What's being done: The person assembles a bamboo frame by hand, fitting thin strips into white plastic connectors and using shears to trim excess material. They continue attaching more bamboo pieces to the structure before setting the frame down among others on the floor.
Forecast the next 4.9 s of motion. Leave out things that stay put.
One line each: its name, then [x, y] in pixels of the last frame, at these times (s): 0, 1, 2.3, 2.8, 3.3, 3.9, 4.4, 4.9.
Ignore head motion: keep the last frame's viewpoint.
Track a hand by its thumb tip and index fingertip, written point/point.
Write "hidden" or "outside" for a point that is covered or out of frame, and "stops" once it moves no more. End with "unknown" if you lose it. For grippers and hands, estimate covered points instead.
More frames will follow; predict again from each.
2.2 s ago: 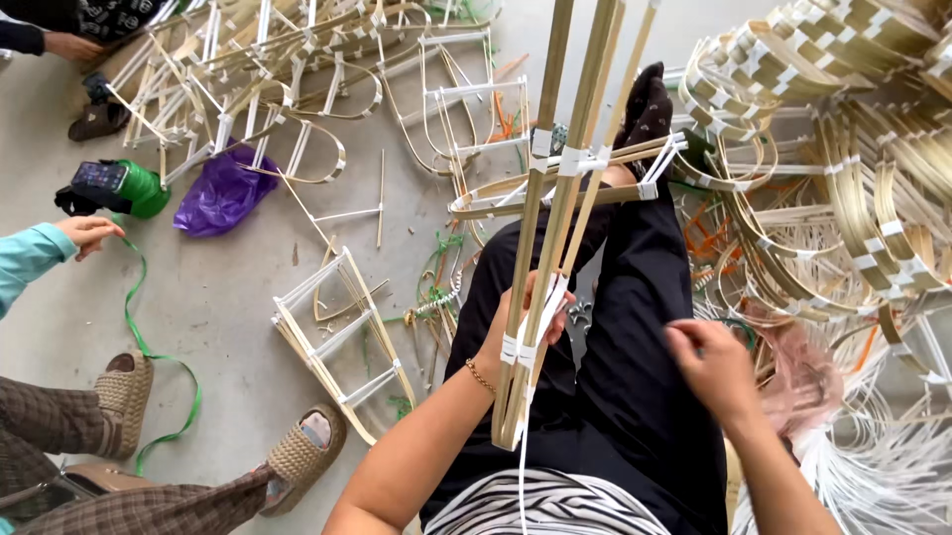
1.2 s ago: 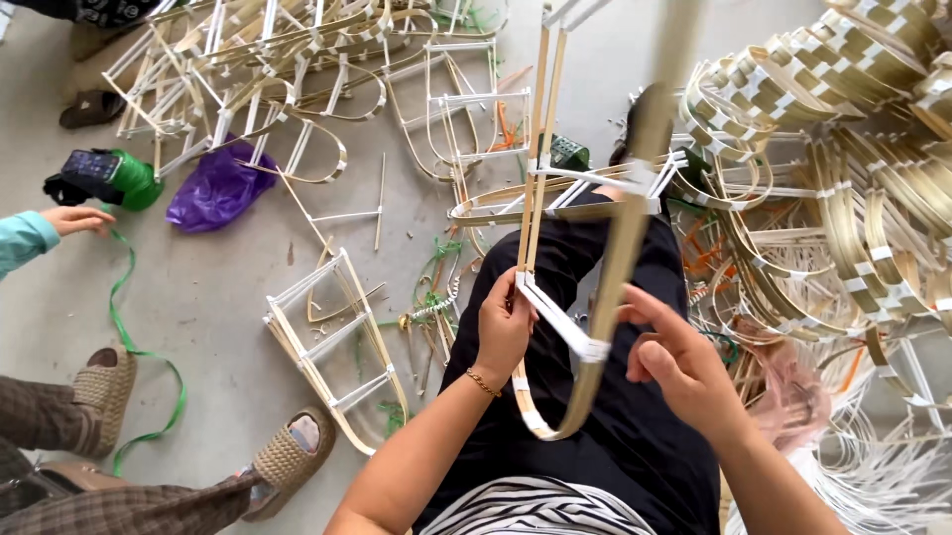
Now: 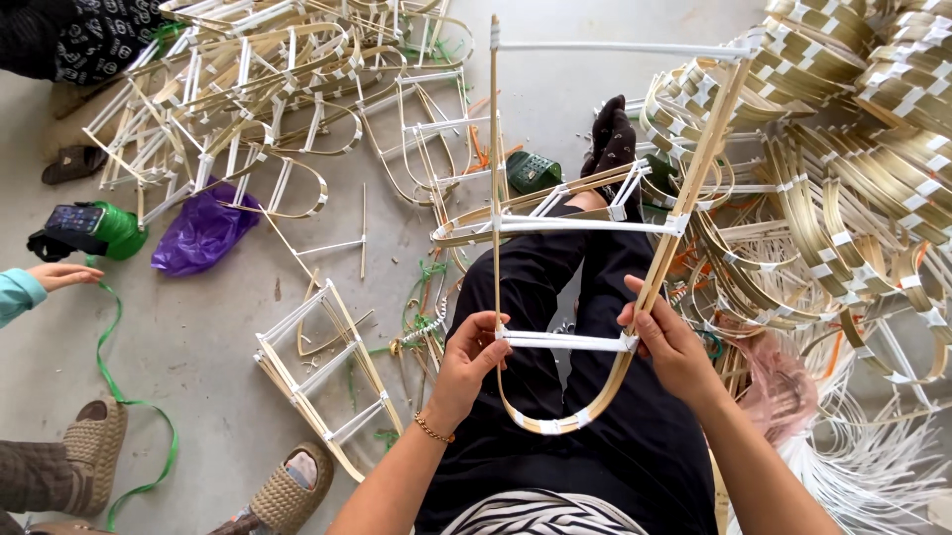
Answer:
U-shaped bamboo frame with white crossbars: [591, 226] [611, 273] [582, 355] [554, 308] [537, 353] [523, 357] [466, 392] [465, 413]
left hand: [505, 342]/[508, 321] [595, 334]/[590, 338] [563, 424]/[554, 421] [573, 384]/[566, 385] [552, 227]/[526, 158] [533, 190]/[529, 197] [583, 377]/[597, 327] [622, 450]/[608, 442]
right hand: [641, 315]/[629, 282] [621, 424]/[614, 407] [584, 431]/[586, 414] [697, 348]/[680, 314] [701, 355]/[677, 309] [643, 423]/[646, 342] [698, 383]/[664, 370] [652, 448]/[655, 483]

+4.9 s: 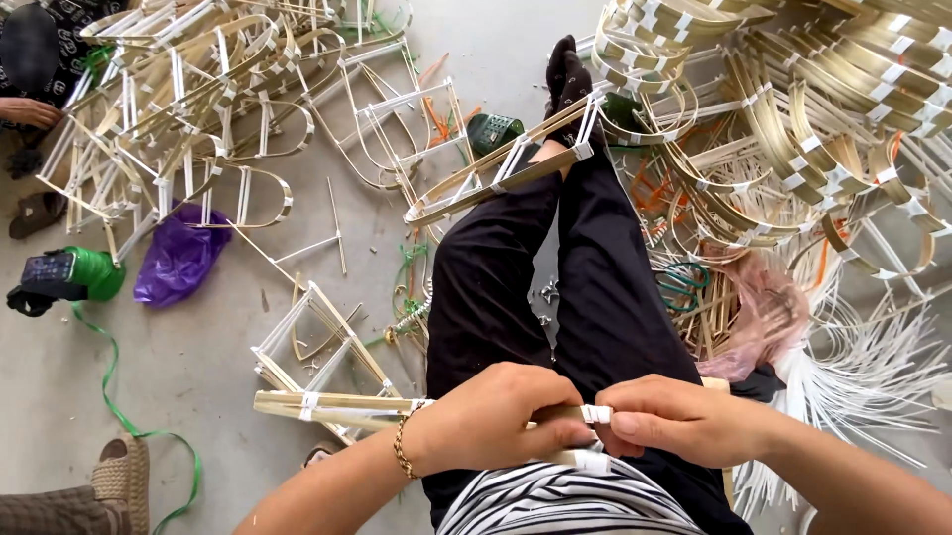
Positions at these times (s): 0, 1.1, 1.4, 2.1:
U-shaped bamboo frame with white crossbars: [424, 416] [502, 377] [530, 349] [439, 342]
black cloth: [759, 385] [759, 385] [759, 385] [762, 345]
pink plastic bag: [759, 315] [759, 315] [759, 315] [775, 299]
left hand: [582, 426]/[572, 417] [595, 417]/[598, 362] [562, 339]/[570, 287] [446, 266]/[460, 283]
right hand: [612, 417]/[625, 448] [706, 308]/[679, 321] [716, 425]/[716, 426] [750, 319]/[747, 319]

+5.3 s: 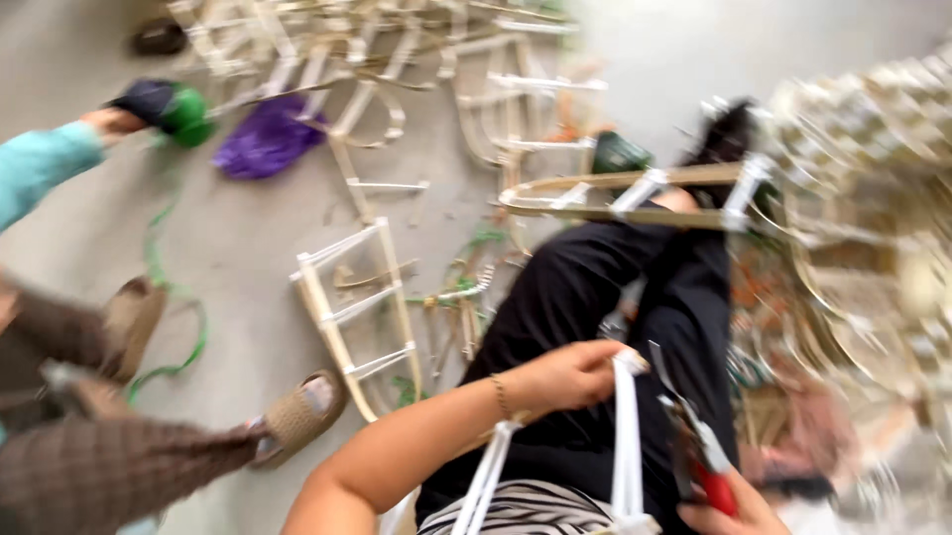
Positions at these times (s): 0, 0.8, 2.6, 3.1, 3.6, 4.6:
U-shaped bamboo frame with white crossbars: [543, 453] [555, 471] [629, 391] [624, 391] [539, 338] [580, 429]
red-handled pruning shears: hidden [686, 452] hidden hidden [745, 344] [775, 428]
left hand: [623, 381]/[645, 372] [624, 388]/[641, 387] [627, 399]/[639, 398] [623, 396]/[637, 393] [592, 189]/[611, 165] [667, 350]/[664, 369]

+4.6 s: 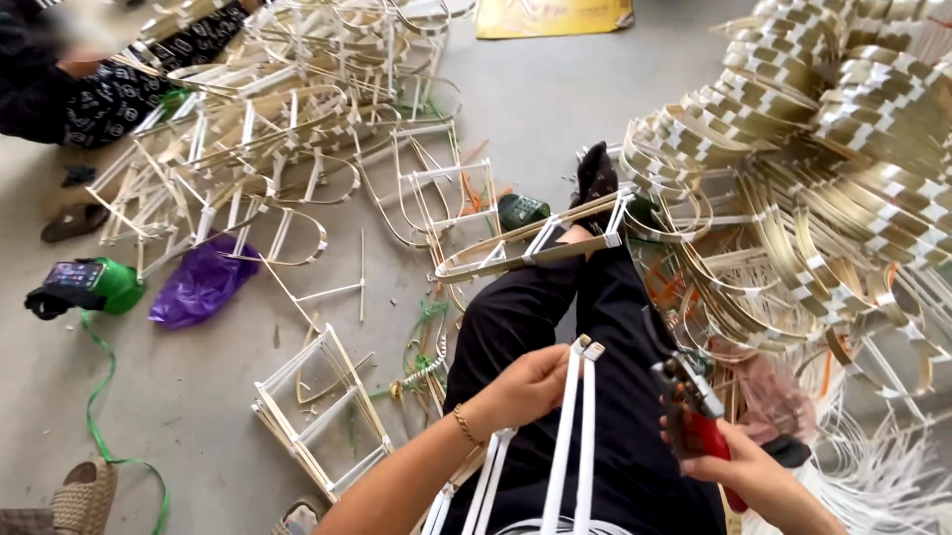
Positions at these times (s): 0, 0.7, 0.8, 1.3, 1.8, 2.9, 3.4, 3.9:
U-shaped bamboo frame with white crossbars: [528, 461] [524, 474] [536, 482] [540, 486] [539, 491] [533, 485] stops
red-handled pruning shears: [692, 404] [679, 430] [680, 434] [670, 450] [682, 430] [666, 438] [658, 440] [658, 439]
left hand: [577, 364]/[581, 382] [571, 374]/[575, 399] [580, 381]/[590, 403] [590, 384]/[590, 421] [593, 397]/[602, 417] [580, 386]/[598, 375] stops
right hand: [686, 462]/[675, 415] [684, 499]/[671, 439] [686, 500]/[669, 438] [679, 514]/[665, 434] [684, 483]/[672, 398] [672, 499]/[654, 407] stops

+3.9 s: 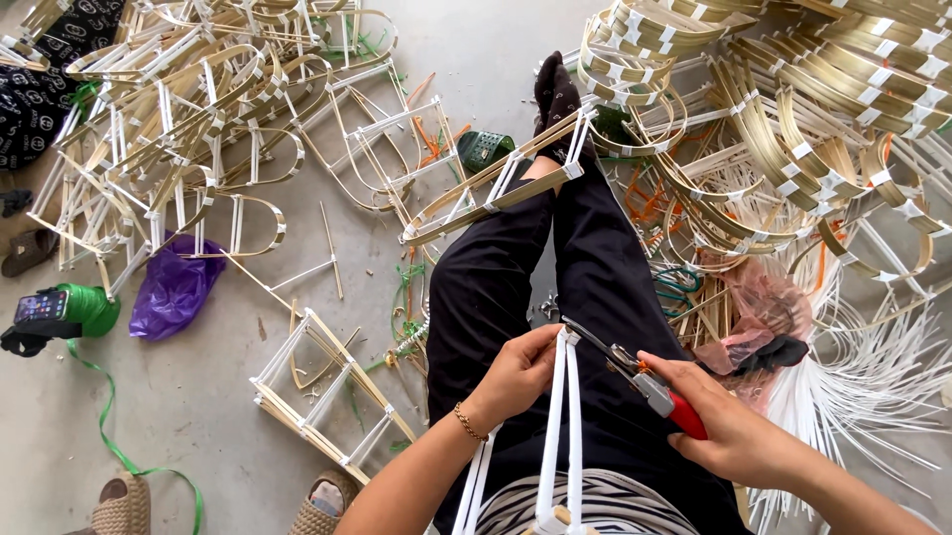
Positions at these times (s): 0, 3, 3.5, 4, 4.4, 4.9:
U-shaped bamboo frame with white crossbars: [524, 453] [485, 224] [504, 214] [586, 137] [546, 138] [538, 130]
red-handled pruning shears: [647, 385] hidden hidden [546, 427] stops
left hand: [564, 347]/[580, 334] [296, 40]/[306, 48] [400, 160]/[401, 155] [517, 324]/[524, 308] [507, 306]/[521, 297] [531, 329]/[543, 300]

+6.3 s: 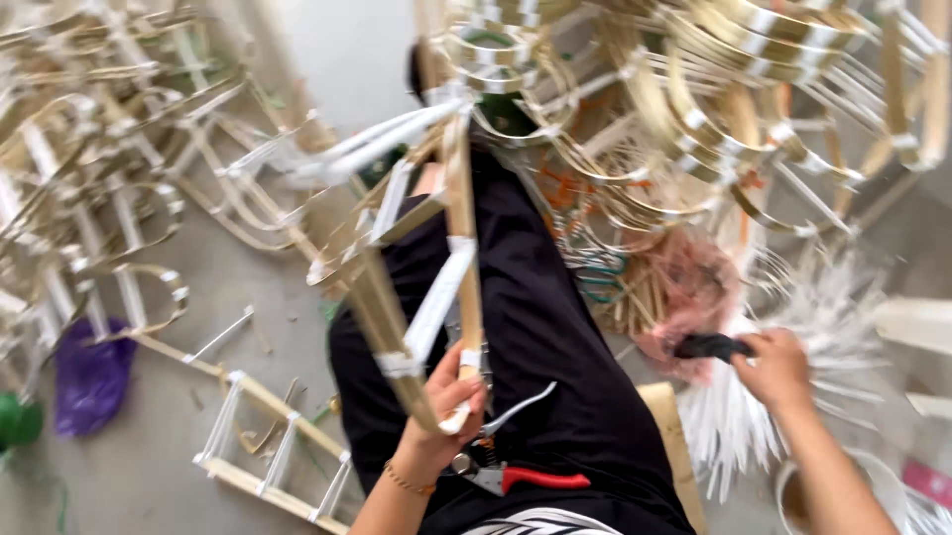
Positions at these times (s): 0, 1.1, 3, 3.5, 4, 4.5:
U-shaped bamboo frame with white crossbars: [402, 245] [588, 208] [516, 322] [502, 318] [467, 353] [540, 359]
black cloth: [714, 348] [521, 321] [468, 353] [488, 313] [551, 338] [544, 261]
left hand: [476, 379]/[480, 338] [445, 414]/[459, 370] [477, 372]/[489, 359] [477, 385]/[488, 366] [356, 422]/[384, 390] [491, 392]/[499, 416]
right hand: [733, 355]/[735, 339] [500, 336]/[488, 272] [462, 356]/[457, 319] [486, 273]/[478, 257] [528, 307]/[515, 300] [516, 280]/[533, 233]

